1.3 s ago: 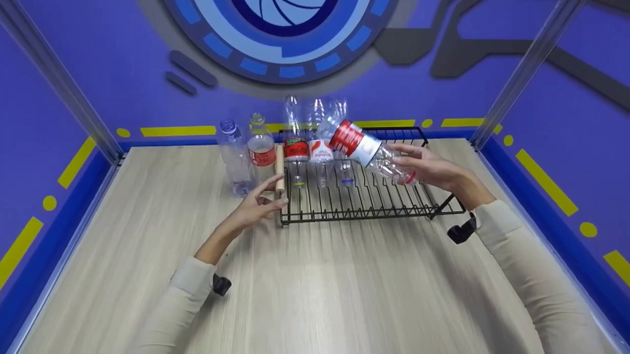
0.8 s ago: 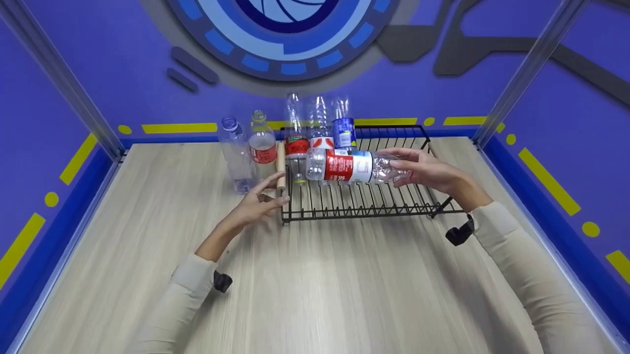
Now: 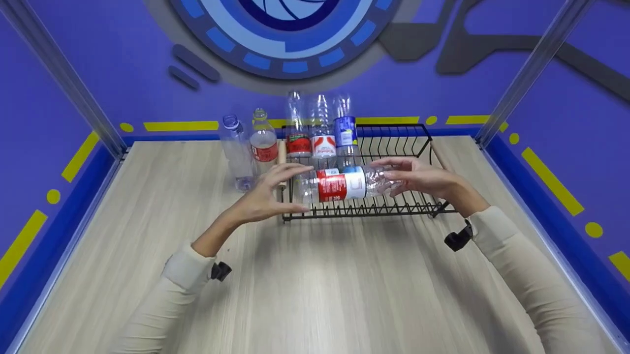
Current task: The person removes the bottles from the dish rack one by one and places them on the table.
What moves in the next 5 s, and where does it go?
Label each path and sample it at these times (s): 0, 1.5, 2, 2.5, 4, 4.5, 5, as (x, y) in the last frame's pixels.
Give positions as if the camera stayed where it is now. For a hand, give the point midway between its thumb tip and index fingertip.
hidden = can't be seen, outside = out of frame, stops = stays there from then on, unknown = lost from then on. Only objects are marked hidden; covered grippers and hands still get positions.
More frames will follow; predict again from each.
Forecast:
clear bottle with red and white mountain label: (348, 184) (314, 187) (281, 167) (264, 165) (199, 159) (203, 161) (207, 164)
left hand: (314, 193) (298, 198) (268, 184) (255, 185) (210, 178) (211, 179) (214, 182)
right hand: (380, 175) (413, 163) (443, 161) (448, 164) stops

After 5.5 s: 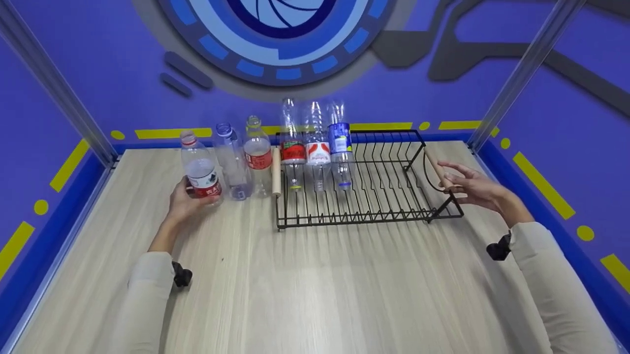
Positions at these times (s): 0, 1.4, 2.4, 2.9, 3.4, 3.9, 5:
left hand: (210, 189) (212, 203) (284, 194) stops
right hand: (445, 172) (444, 172) (444, 172) (446, 170) (425, 152) (384, 155) (350, 159)

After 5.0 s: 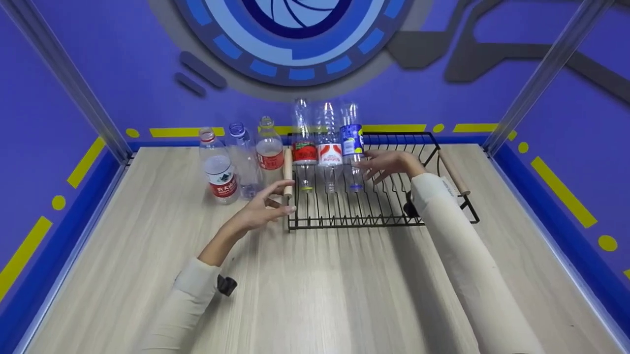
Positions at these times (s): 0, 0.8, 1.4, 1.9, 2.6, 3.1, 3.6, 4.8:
clear Pepsi bottle with blue label: (352, 146) (354, 147) (375, 145) (384, 149) (379, 161) (369, 188) (364, 198) (359, 202)
left hand: (298, 199) (297, 199) (297, 199) (297, 200) (297, 199) (298, 200) (297, 191) (327, 213)
right hand: (362, 162) (359, 163) (382, 158) (401, 158) (404, 168) (396, 188) (393, 196) (388, 195)

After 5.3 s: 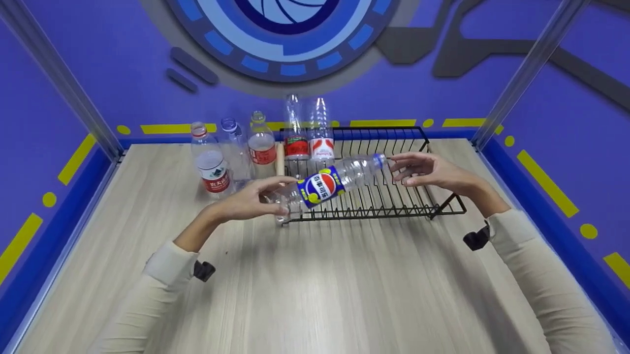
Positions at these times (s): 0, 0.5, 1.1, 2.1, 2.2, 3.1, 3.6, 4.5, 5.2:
clear Pepsi bottle with blue label: (326, 184) (293, 166) (254, 159) (205, 157) (200, 158) (159, 163) (166, 164) (178, 168) (179, 167)
left hand: (297, 200) (275, 191) (252, 192) (214, 186) (210, 185) (178, 186) (180, 187) (190, 190) (190, 189)
right hand: (401, 175) (432, 166) (444, 170) stops

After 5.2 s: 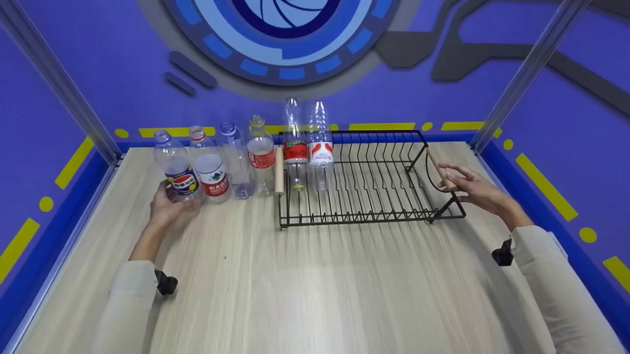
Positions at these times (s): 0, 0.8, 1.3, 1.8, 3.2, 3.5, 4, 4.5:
left hand: (189, 193) (181, 215) (218, 220) (271, 193) (288, 198) stops
right hand: (445, 174) (444, 173) (445, 173) (445, 173) (445, 174) (447, 173) (426, 149) (370, 151)

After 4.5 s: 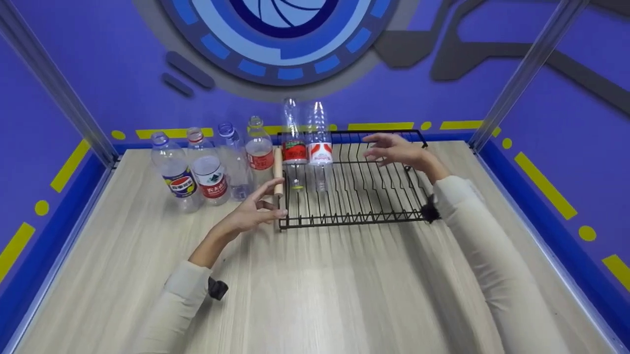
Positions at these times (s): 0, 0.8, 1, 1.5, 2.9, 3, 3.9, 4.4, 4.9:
ribbed clear bottle with white and red label: (319, 146) (319, 146) (318, 145) (323, 144) (351, 153) (350, 157) (352, 190) (354, 191) (345, 197)
left hand: (288, 200) (289, 199) (288, 198) (288, 199) (288, 199) (288, 199) (287, 199) (288, 190) (307, 199)
right hand: (369, 151) (333, 157) (331, 155) (338, 154) (377, 165) (377, 165) (381, 182) (382, 184) (375, 187)

